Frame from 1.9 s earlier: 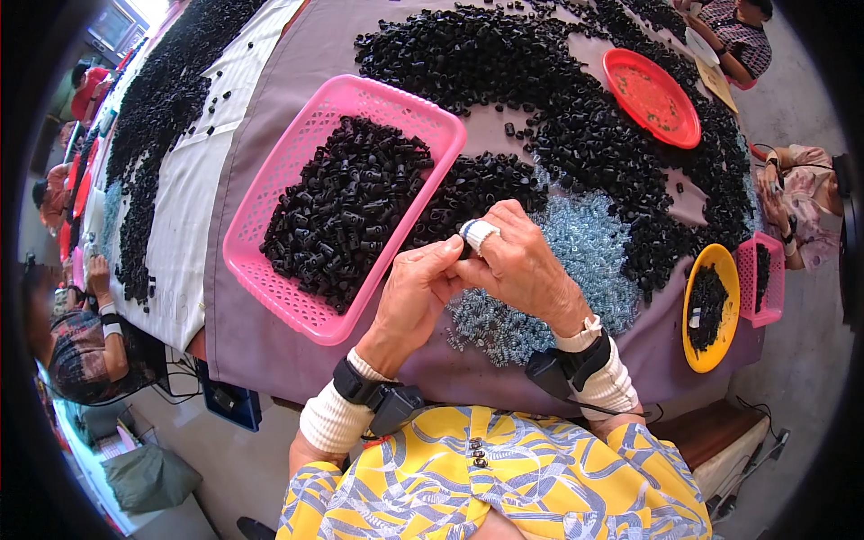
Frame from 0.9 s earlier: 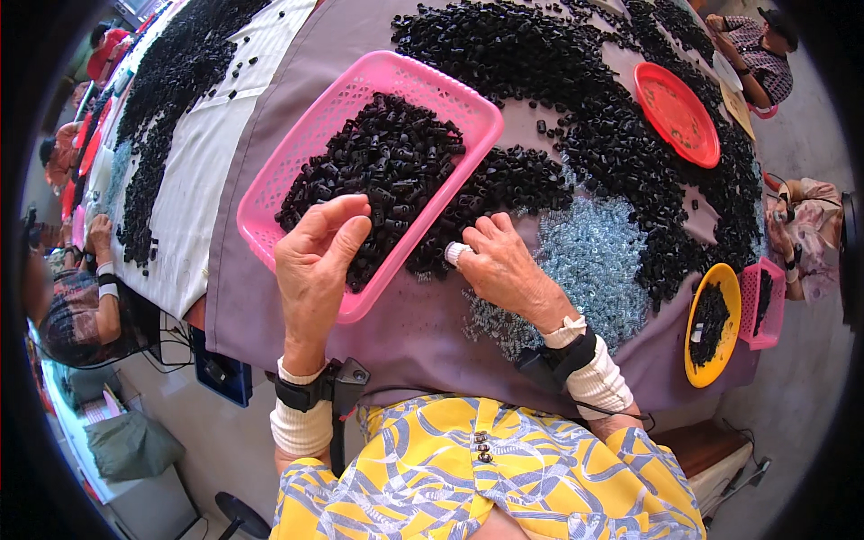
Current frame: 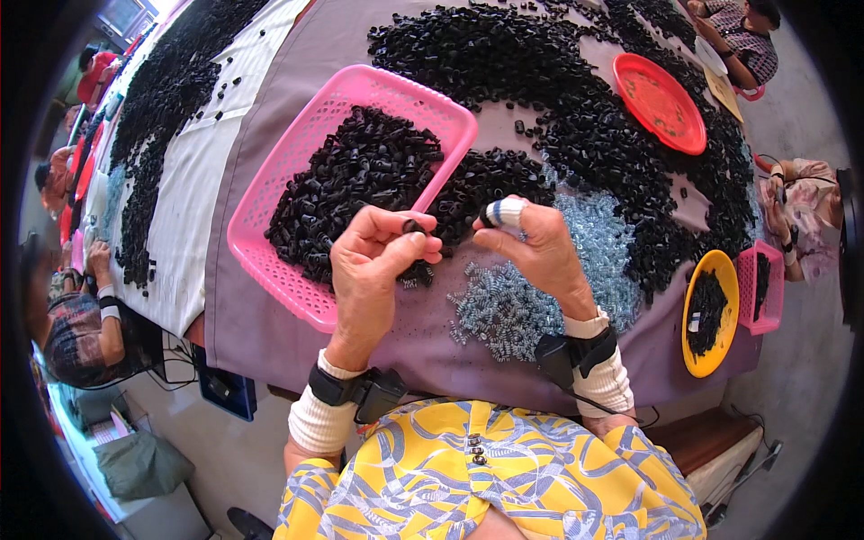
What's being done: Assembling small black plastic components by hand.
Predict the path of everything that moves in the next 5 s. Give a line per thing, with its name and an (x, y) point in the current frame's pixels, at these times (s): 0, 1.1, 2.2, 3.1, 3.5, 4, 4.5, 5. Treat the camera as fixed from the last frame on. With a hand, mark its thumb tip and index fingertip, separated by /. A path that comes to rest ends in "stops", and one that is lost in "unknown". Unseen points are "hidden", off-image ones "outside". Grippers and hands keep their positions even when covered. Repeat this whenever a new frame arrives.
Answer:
small black plastic cap: (412, 228) (388, 230) (435, 240) (455, 252) (435, 230) (451, 230) (464, 226) (467, 226)
left hand: (416, 233)/(412, 225) (394, 238)/(384, 220) (433, 251)/(435, 228) (456, 265)/(460, 241) (433, 238)/(435, 217) (451, 236)/(454, 219) (466, 236)/(465, 219) (469, 234)/(469, 221)
right hand: (474, 239)/(483, 229) (452, 290)/(444, 288) (473, 263)/(479, 248) (470, 250)/(477, 227) (467, 281)/(465, 276) (488, 252)/(490, 237) (482, 246)/(495, 230) (491, 245)/(496, 238)

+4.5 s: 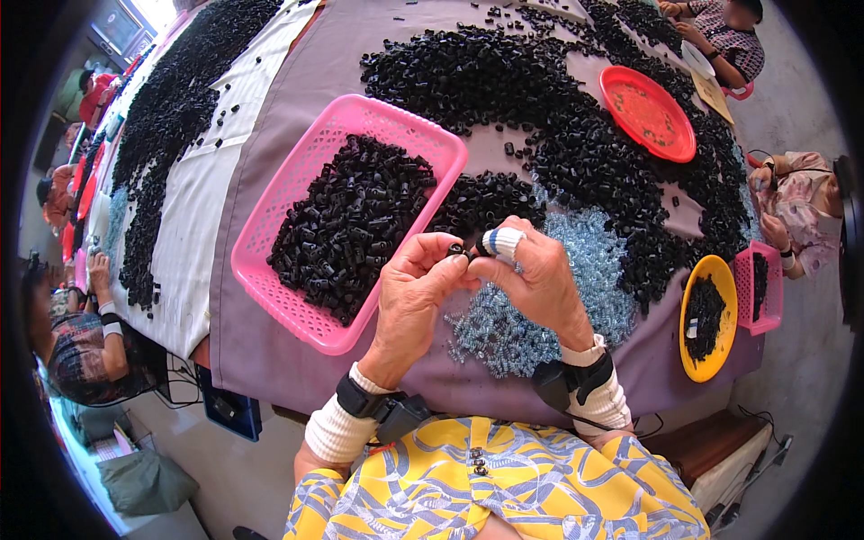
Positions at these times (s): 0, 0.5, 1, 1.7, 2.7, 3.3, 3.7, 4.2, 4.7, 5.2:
right hand: (475, 268)/(487, 252) (483, 267)/(487, 260) (493, 251)/(500, 241) (480, 257)/(488, 244) (476, 264)/(481, 252) (471, 267)/(479, 261) (469, 265)/(477, 260) (465, 267)/(476, 254) (475, 271)/(480, 253) (479, 260)/(488, 259)

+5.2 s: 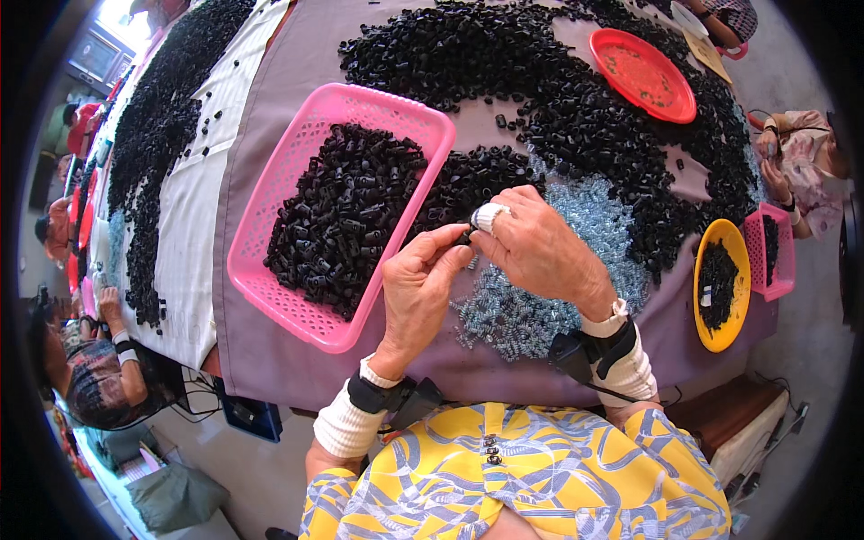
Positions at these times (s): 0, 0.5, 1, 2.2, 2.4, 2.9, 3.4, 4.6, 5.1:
left hand: (464, 250)/(463, 228) (467, 254)/(472, 232) (470, 254)/(475, 233) (459, 241)/(470, 228) (455, 239)/(474, 237) (454, 242)/(476, 246) (449, 242)/(475, 247) (467, 253)/(476, 240) (471, 262)/(469, 237)
right hand: (478, 243)/(488, 240) (487, 251)/(495, 243) (488, 242)/(495, 237) (473, 252)/(491, 232) (472, 252)/(491, 235) (467, 261)/(490, 243) (463, 267)/(486, 247) (486, 250)/(488, 241) (492, 252)/(493, 239)

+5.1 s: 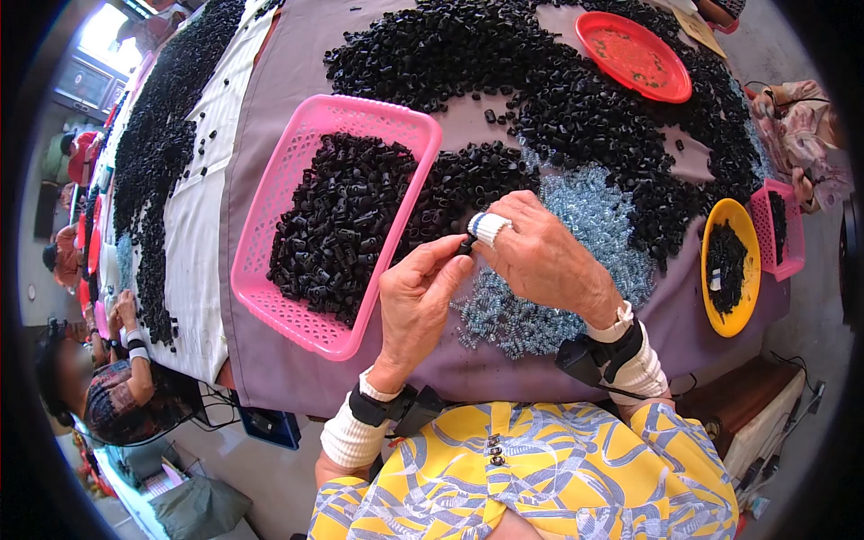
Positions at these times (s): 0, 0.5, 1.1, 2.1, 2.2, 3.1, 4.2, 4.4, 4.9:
small black plastic cap: (466, 246) (466, 251) (464, 253) (459, 241) (462, 242) (467, 256) (471, 252) (470, 251) (432, 247)
left hand: (465, 263)/(462, 238) (454, 264)/(463, 241) (453, 265)/(458, 246) (455, 251)/(458, 236) (455, 250)/(459, 234) (449, 252)/(466, 255) (455, 244)/(475, 246) (450, 243)/(473, 245) (411, 247)/(446, 241)
right hand: (485, 251)/(485, 237) (492, 260)/(493, 252) (486, 263)/(488, 254) (466, 260)/(478, 243) (463, 259)/(475, 239) (466, 268)/(486, 249) (466, 265)/(485, 245) (466, 260)/(480, 240) (488, 236)/(525, 137)

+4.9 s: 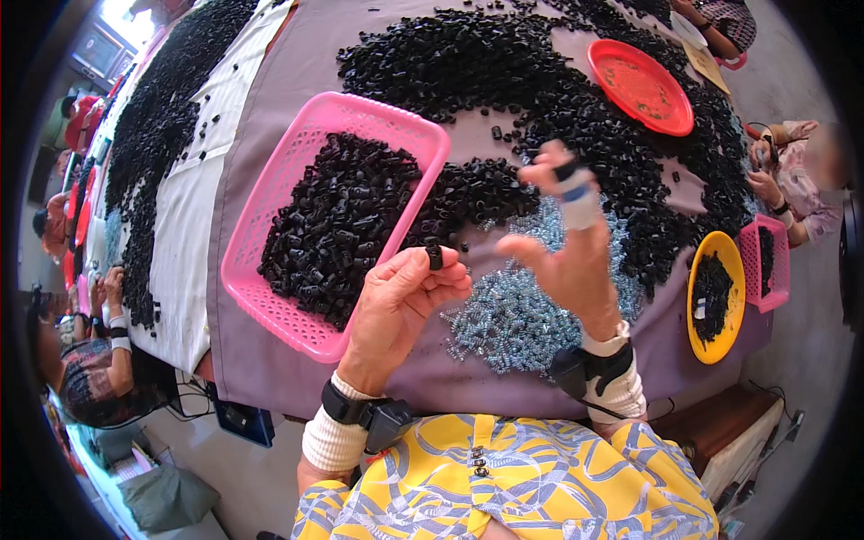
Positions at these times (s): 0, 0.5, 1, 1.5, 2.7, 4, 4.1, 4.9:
small black plastic cap: (435, 256) (383, 250) (359, 242) (317, 239) hidden hidden hidden hidden
left hand: (414, 255)/(448, 252) (358, 249)/(398, 243) (333, 242)/(372, 237) (299, 239)/(327, 232) (378, 285)/(385, 267) (454, 282)/(454, 265) (453, 282)/(453, 267) (424, 273)/(438, 265)
right hand: (493, 251)/(540, 159) (524, 215)/(566, 145) (513, 219)/(530, 153) (498, 239)/(505, 215) (470, 246)/(468, 245) (471, 288)/(469, 269) (469, 291)/(470, 274) (484, 249)/(485, 243)

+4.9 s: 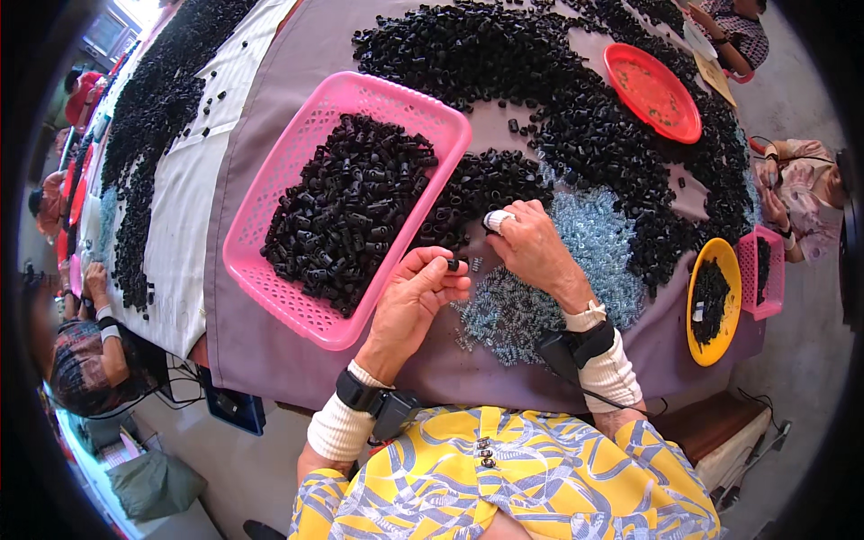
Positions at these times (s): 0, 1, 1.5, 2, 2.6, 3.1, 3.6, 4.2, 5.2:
left hand: (434, 259)/(448, 251) (468, 272)/(463, 249) (461, 277)/(457, 255) (454, 285)/(450, 266) (465, 273)/(468, 270) (469, 264)/(471, 255) (455, 253)/(466, 258) (465, 269)/(468, 242) (470, 279)/(458, 256)
right hand: (493, 238)/(494, 232) (494, 242)/(484, 233) (492, 240)/(482, 233) (489, 246)/(489, 237) (483, 274)/(490, 265) (480, 257)/(496, 258) (489, 265)/(496, 251) (493, 247)/(497, 238) (479, 276)/(485, 264)

